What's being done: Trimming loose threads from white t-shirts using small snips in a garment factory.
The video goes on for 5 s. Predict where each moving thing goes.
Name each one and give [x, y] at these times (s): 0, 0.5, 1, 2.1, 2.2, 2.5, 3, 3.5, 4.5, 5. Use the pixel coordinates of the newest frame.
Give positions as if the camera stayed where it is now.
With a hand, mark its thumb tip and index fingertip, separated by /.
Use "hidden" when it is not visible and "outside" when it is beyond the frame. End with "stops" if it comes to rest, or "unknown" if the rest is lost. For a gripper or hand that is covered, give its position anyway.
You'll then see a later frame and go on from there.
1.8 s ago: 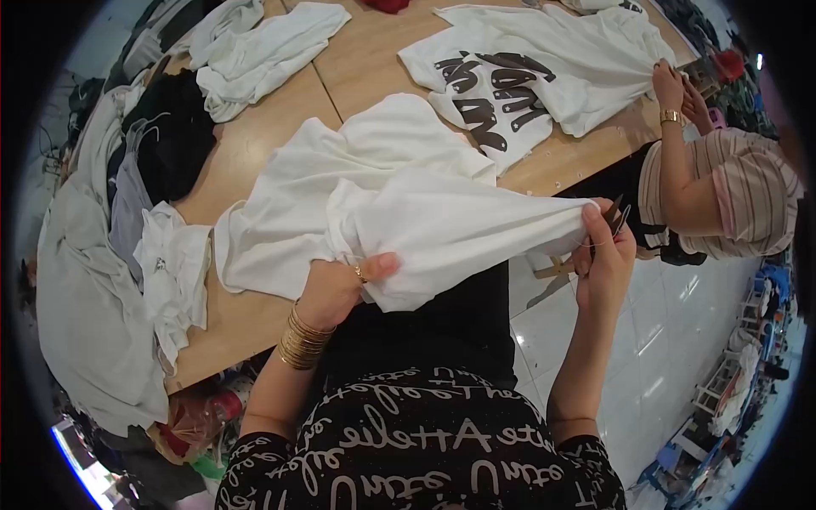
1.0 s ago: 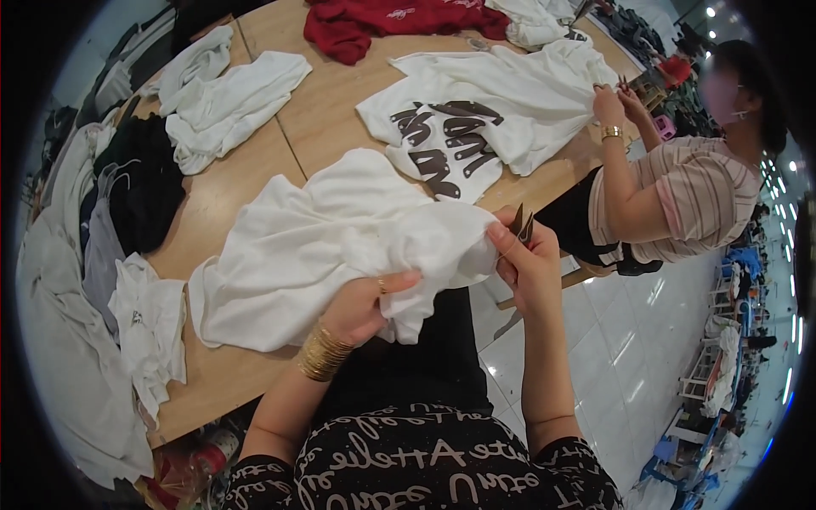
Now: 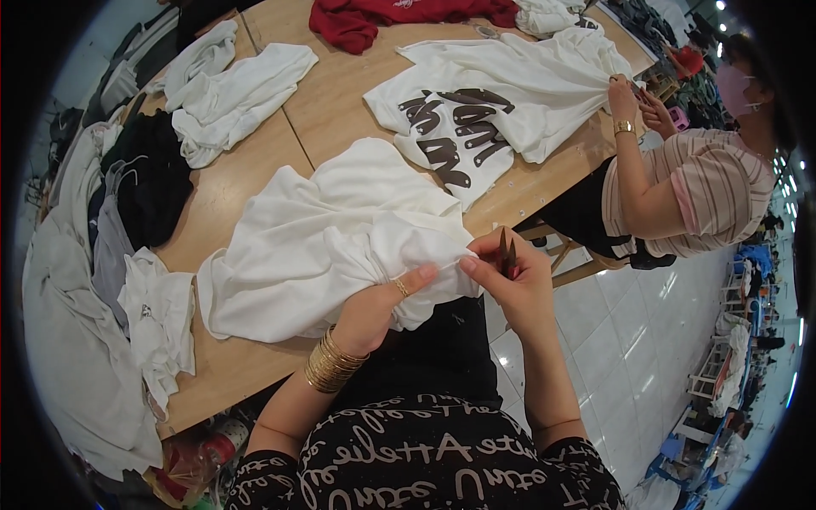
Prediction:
white t-shirt with small script logo: [342, 245] [346, 245] [351, 243] [348, 244] [343, 247] [314, 255] [298, 205] [260, 145] [364, 227] [362, 226]
red-handled thread snips: [507, 256] [488, 266] [472, 273] [470, 269] [466, 269] [469, 267] outside [589, 87] [518, 236] [468, 272]
left hand: [427, 266]/[436, 252] [422, 264]/[425, 247] [430, 268]/[425, 247] [426, 266]/[432, 252] [424, 266]/[430, 252] [413, 259]/[430, 258] [280, 98]/[312, 44] unknown
right hand: [463, 264]/[471, 256] [462, 279]/[484, 236] [463, 278]/[477, 263] [454, 274]/[470, 262] [452, 274]/[468, 263] [442, 266]/[462, 246] outside unknown

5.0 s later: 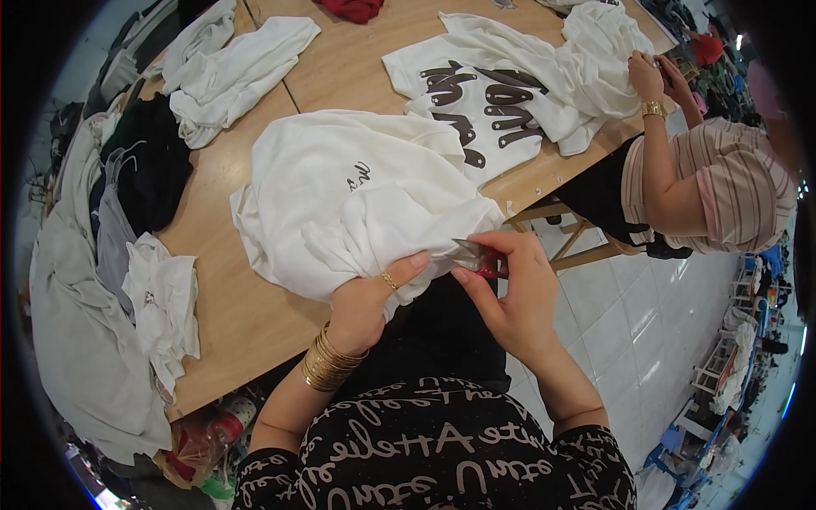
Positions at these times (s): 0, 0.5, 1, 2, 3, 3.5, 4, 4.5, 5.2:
white t-shirt with small script logo: [363, 207] [366, 205] [366, 209] [369, 211] [386, 207] [392, 216] [376, 207] [385, 210] [376, 212]
red-handled thread snips: [478, 260] [480, 261] [477, 270] [498, 260] [489, 247] [518, 249] [528, 253] [537, 255] [550, 258]
left hand: [423, 261]/[415, 231] [427, 264]/[416, 232] [422, 270]/[413, 235] [417, 279]/[403, 234] [404, 258]/[399, 233] [416, 266]/[408, 240] [420, 272]/[410, 243] [421, 277]/[413, 250] [430, 279]/[419, 249]
right hand: [458, 270]/[481, 239] [466, 267]/[485, 246] [460, 271]/[477, 259] [485, 261]/[506, 249] [470, 247]/[485, 266] [506, 242]/[515, 266] [506, 251]/[511, 248] [462, 271]/[483, 278] [527, 250]/[521, 267]

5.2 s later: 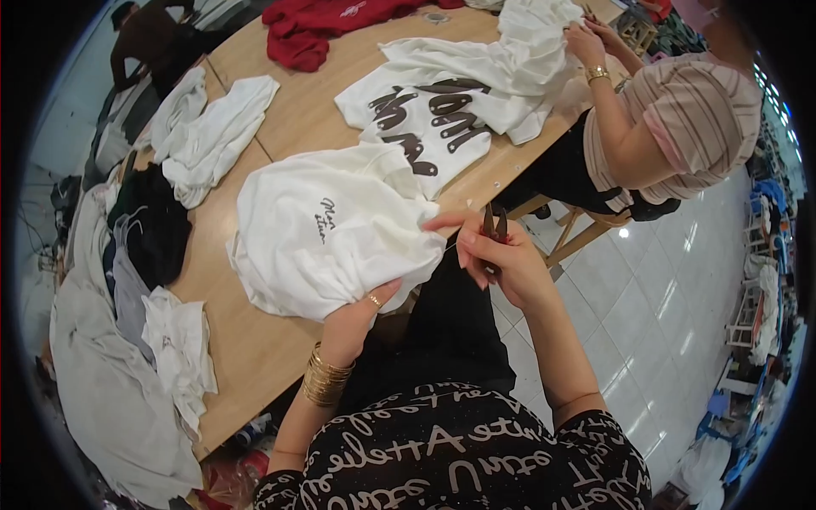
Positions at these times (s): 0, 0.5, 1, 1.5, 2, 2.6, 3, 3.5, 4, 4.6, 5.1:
red-handled thread snips: [492, 237] [470, 269] [486, 244] [529, 235] [487, 255] [425, 291] [425, 289] [444, 275] [439, 275] [432, 272] hidden
left hand: [394, 283]/[383, 259] [387, 281]/[374, 254] [384, 280]/[367, 252] [378, 289]/[377, 260] [384, 289]/[368, 258] [380, 282]/[372, 260] unknown
right hand: [467, 234]/[467, 252] [438, 267]/[450, 273] [459, 242]/[457, 255] [498, 224]/[502, 213] [460, 243]/[462, 234] [415, 295]/[428, 282] [415, 292]/[426, 278] [431, 279]/[444, 269] [426, 280]/[439, 270] [417, 277]/[430, 272] [450, 245]/[457, 267]

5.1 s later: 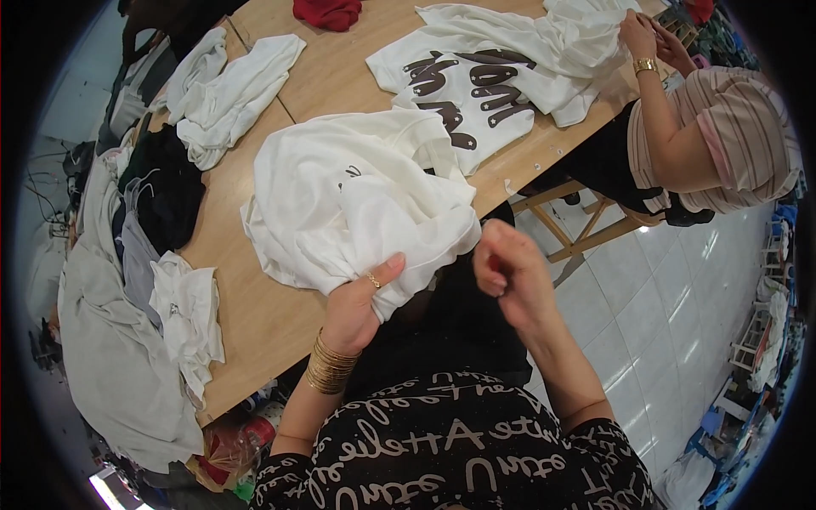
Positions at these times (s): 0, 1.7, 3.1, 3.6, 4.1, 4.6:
red-handled thread snips: hidden [439, 277] [459, 267] [459, 261] [500, 245] [539, 230]
left hand: [399, 260]/[391, 226] [377, 277]/[392, 247] [384, 269]/[387, 234] [384, 266]/[390, 233] [377, 269]/[379, 231] [381, 269]/[384, 236]
right hand: [488, 229]/[493, 253] [426, 284]/[441, 272] [447, 271]/[457, 263] [444, 264]/[450, 268] [502, 221]/[503, 239] [491, 222]/[495, 212]

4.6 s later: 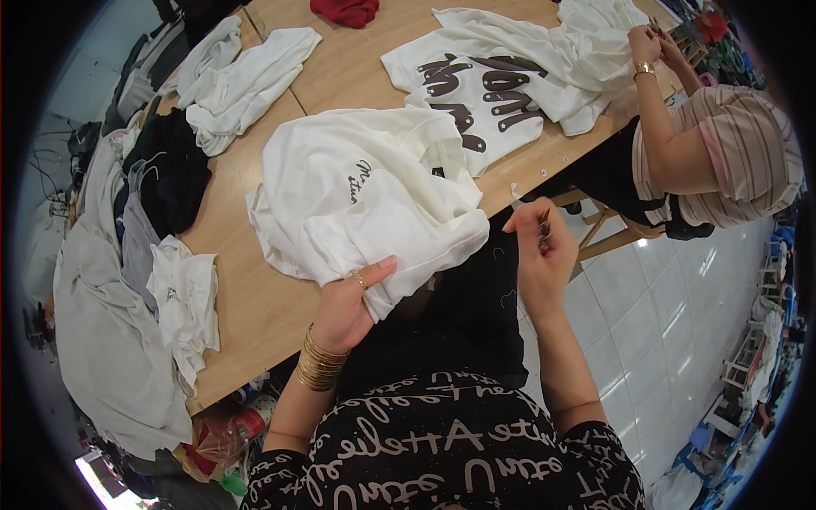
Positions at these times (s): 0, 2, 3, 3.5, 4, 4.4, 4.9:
red-handled thread snips: [544, 232] [448, 266] [527, 247] [512, 245] [493, 243] [476, 253] [475, 252]
right hand: [499, 222]/[503, 213] [439, 275]/[451, 263] [496, 245]/[505, 220] [490, 221]/[498, 202] [471, 249]/[484, 232] [464, 259]/[476, 247] [461, 258]/[474, 246]

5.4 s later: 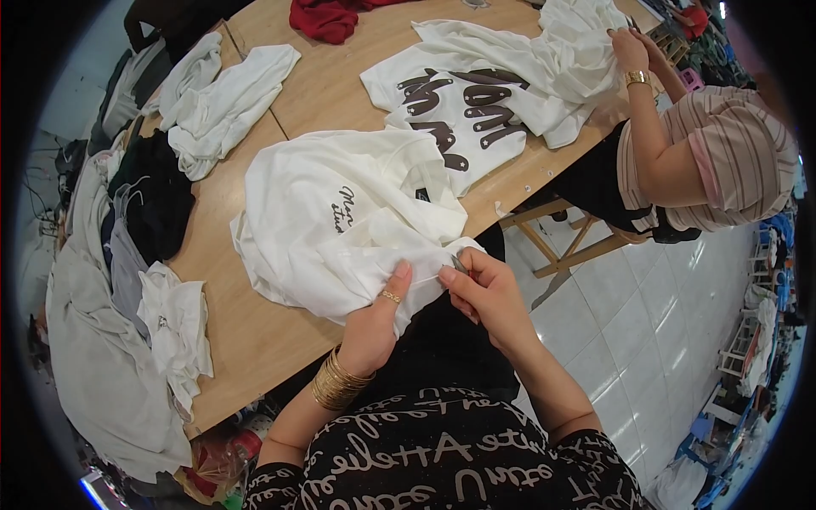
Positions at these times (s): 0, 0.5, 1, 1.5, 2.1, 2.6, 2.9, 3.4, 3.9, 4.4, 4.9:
red-handled thread snips: [463, 269] [513, 258] [501, 265] [503, 243] [431, 282] [420, 294] [417, 291] [416, 290] [439, 285] [450, 289] [449, 288]
left hand: [401, 265]/[407, 250] [393, 265]/[396, 248] [384, 266]/[401, 247] [362, 265]/[393, 248] [379, 263]/[408, 246] [381, 265]/[413, 256] [384, 264]/[416, 256] [382, 264]/[414, 257] [377, 263]/[411, 254] [368, 265]/[410, 253] [370, 268]/[408, 253]
right hand: [443, 270]/[464, 289] [485, 246]/[490, 259] [464, 265]/[470, 253] [475, 248]/[488, 222] [421, 299]/[430, 238] [413, 303]/[427, 288] [412, 300]/[425, 286] [410, 299]/[423, 286] [423, 290]/[437, 280] [433, 294]/[452, 273] [433, 294]/[451, 275]

